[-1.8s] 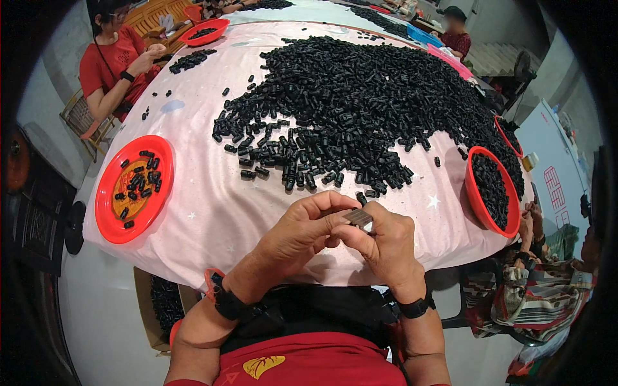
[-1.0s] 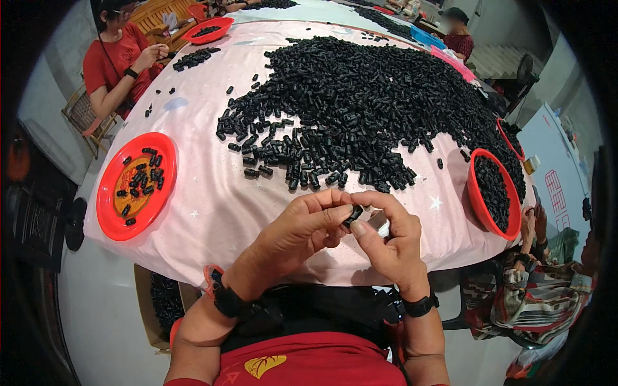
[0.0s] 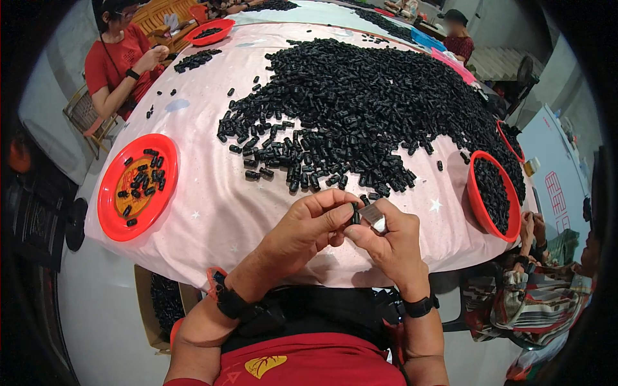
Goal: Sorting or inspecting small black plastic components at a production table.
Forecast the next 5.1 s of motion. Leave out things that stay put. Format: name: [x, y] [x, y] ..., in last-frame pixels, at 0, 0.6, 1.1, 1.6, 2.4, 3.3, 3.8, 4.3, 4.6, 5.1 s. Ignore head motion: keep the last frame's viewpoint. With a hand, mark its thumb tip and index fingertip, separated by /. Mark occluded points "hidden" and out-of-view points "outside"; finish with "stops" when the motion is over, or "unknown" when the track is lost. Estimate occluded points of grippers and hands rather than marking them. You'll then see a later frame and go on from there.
metal blade with white wrapped handle: [374, 217] [368, 218] [368, 219] [365, 221] [365, 219] [386, 217] [386, 214] [382, 205] [411, 198] [400, 199]
small black plastic component: [354, 214] [356, 222] [356, 223] [354, 225] [353, 223] [352, 215] [313, 177] hidden hidden hidden
left hand: [347, 209]/[359, 204] [350, 216]/[360, 210] [348, 215]/[360, 210] [349, 215]/[360, 213] [346, 212]/[359, 209] [351, 206]/[355, 209] [303, 169]/[317, 169] [141, 156]/[151, 147] [342, 199]/[348, 192] [349, 205]/[355, 204]
right hand: [346, 231]/[365, 223] [341, 234]/[365, 226] [341, 235]/[364, 226] [339, 237]/[364, 227] [338, 235]/[360, 225] [357, 215]/[363, 211] [362, 207]/[366, 216] [361, 203]/[365, 213] [388, 192]/[389, 201] [378, 195]/[377, 201]

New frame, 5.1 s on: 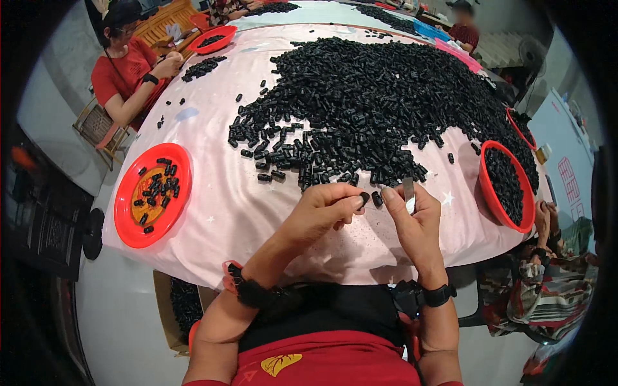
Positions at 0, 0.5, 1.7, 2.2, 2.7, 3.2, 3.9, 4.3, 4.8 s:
metal blade with white wrapped handle: [409, 194] [385, 212] [375, 215] [375, 216] [377, 217] [375, 219] [382, 220] [384, 218] [397, 208]
small black plastic component: [363, 200] [356, 206] [365, 221] [366, 222] [366, 222] [364, 223] [359, 205] stops
left hand: [359, 202]/[366, 202] [350, 203]/[364, 198] [358, 214]/[372, 210] [360, 214]/[373, 212] [359, 213]/[373, 212] [359, 213]/[372, 214] [353, 204]/[365, 200] [345, 195]/[361, 201] [349, 202]/[359, 195]
right hand: [387, 192]/[388, 197] [361, 219]/[368, 217] [348, 232]/[374, 223] [348, 234]/[375, 225] [350, 236]/[373, 225] [348, 236]/[373, 224] [350, 225]/[370, 217] [363, 219]/[369, 203] [364, 215]/[369, 194]

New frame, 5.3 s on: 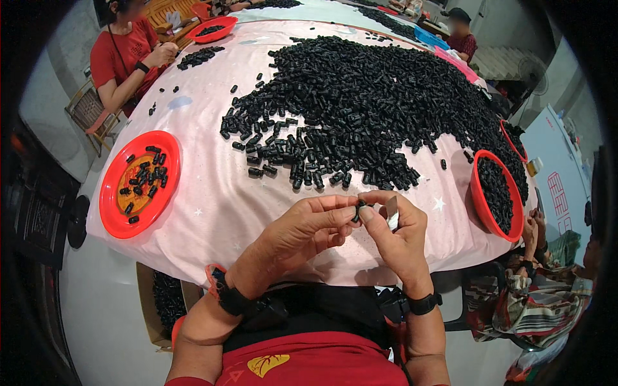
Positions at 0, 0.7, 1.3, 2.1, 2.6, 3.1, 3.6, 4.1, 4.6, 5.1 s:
metal blade with white wrapped handle: [392, 212] [372, 214] [369, 216] [368, 217] [368, 217] [369, 216] [364, 219] [393, 215] [394, 214] [400, 210]
right hand: [365, 210]/[364, 199] [347, 229]/[366, 221] [343, 231]/[368, 225] [342, 231]/[368, 225] [342, 233]/[367, 225] [342, 231]/[368, 225] [341, 230]/[366, 226] [364, 212]/[369, 205] [364, 211]/[367, 203] [371, 208]/[368, 201]

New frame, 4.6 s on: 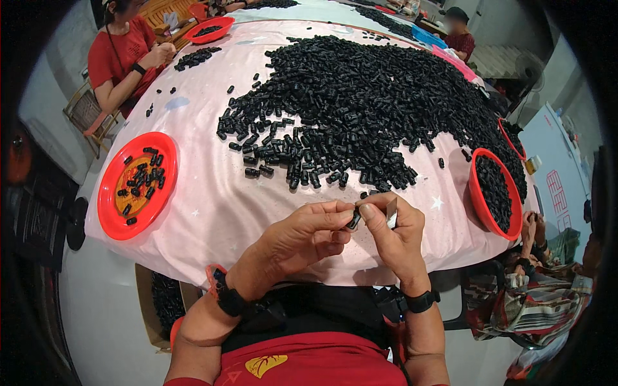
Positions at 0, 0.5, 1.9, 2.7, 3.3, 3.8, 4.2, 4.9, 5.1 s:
metal blade with white wrapped handle: [391, 213] [398, 209] [392, 212] [409, 201] [408, 201] [378, 211] [370, 217] [374, 223] [380, 216]
small black plastic component: [354, 219] [355, 215] [355, 217] [186, 219] [114, 216] stops
small black plastic component: hidden hidden hidden hidden [319, 187] [338, 206] [345, 215] [346, 211] [349, 208]
left hand: [347, 214]/[357, 212] [345, 207]/[356, 207] [348, 207]/[358, 212] [124, 156]/[130, 149] [321, 189]/[323, 179] [334, 195]/[341, 206] [343, 204]/[354, 207] [342, 203]/[352, 202] [340, 202]/[348, 201]
right hand: [361, 211]/[364, 202] [368, 207]/[365, 201] [363, 207]/[359, 202] [386, 193]/[380, 196] [385, 192]/[382, 194] [354, 212]/[355, 208] [341, 230]/[352, 218] [341, 225]/[356, 215] [355, 215]/[361, 208]

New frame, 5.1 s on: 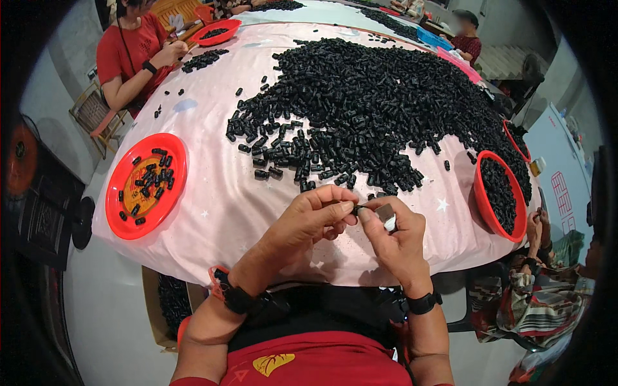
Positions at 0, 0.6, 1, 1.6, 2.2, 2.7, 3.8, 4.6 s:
metal blade with white wrapped handle: [387, 217] [392, 213] [396, 212] [375, 214] [372, 216] [371, 215] [369, 217] [394, 223]
small black plastic component: [356, 209] [365, 205] [361, 217] [362, 219] [363, 221] [363, 222] [361, 222] [357, 214]
left hand: [348, 203]/[356, 202] [352, 209]/[360, 209] [354, 212]/[364, 212] [355, 208]/[364, 214] [356, 213]/[365, 214] [355, 214]/[363, 212] [352, 213]/[362, 214] [350, 209]/[354, 215]
right hand: [362, 217]/[369, 210] [365, 213]/[369, 199] [370, 208]/[368, 204] [347, 232]/[369, 224] [345, 232]/[371, 224] [345, 233]/[374, 225] [344, 232]/[370, 224] [366, 217]/[372, 202]

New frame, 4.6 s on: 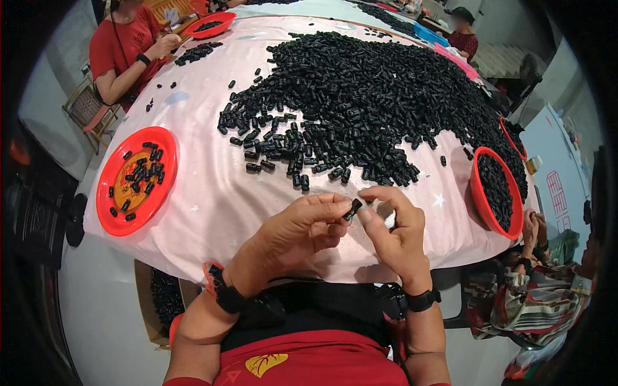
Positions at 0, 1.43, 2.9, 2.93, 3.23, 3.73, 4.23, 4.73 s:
metal blade with white wrapped handle: [390, 219] [368, 209] [364, 214] [364, 214] [364, 214] [358, 217] [385, 212] [387, 209]
left hand: [344, 204]/[348, 210] [348, 205]/[361, 196] [348, 213]/[360, 203] [348, 213]/[360, 203] [348, 212]/[360, 204] [349, 211]/[360, 205] [349, 207]/[360, 199] [351, 208]/[362, 198]
right hand: [360, 212]/[367, 196] [341, 223]/[362, 216] [340, 228]/[362, 222] [340, 228]/[362, 222] [338, 229]/[361, 221] [336, 229]/[355, 221] [354, 211]/[358, 201] [361, 206]/[356, 204]

